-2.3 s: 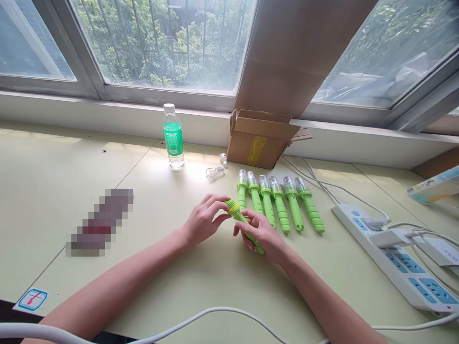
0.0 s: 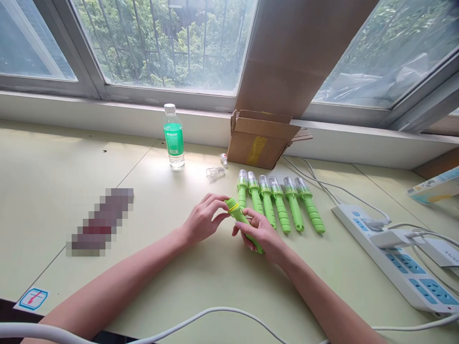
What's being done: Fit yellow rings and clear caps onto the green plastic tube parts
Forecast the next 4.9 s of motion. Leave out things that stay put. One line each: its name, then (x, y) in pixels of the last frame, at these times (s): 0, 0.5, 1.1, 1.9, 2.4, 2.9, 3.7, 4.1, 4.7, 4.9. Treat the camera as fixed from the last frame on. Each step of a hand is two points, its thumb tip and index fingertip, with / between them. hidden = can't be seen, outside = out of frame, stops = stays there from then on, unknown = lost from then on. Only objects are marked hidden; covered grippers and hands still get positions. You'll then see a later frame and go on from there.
left hand: (227, 215)/(229, 212) (230, 219)/(230, 211) (228, 216)/(229, 212) (229, 217)/(226, 214) (226, 216)/(230, 209) (218, 197)/(220, 197) (217, 196)/(216, 197) (215, 194)/(215, 196) (214, 200)/(213, 190) (214, 199)/(212, 185)

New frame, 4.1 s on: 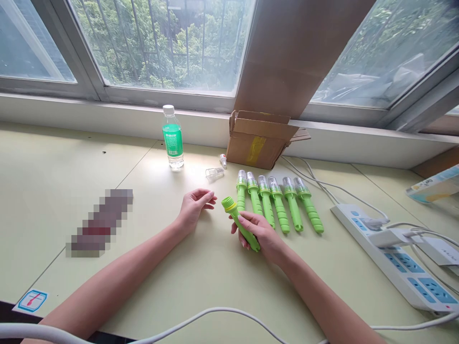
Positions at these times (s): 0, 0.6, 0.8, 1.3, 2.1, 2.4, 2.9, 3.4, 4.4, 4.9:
small bulb insert with white base: (223, 161) (223, 161) (223, 161) (223, 161) (223, 161) (224, 157) (223, 157) (220, 164) (207, 190) (208, 191)
clear plastic cap: (214, 174) (214, 174) (214, 174) (214, 174) hidden hidden (202, 166) (205, 165) hidden hidden
left hand: (214, 194)/(214, 196) (213, 201)/(212, 191) (213, 200)/(211, 186) (215, 187)/(216, 179) (221, 172)/(223, 164) (219, 168)/(225, 161) (216, 171)/(224, 161) (221, 170)/(225, 170) (210, 191)/(200, 187) (207, 189)/(197, 189)

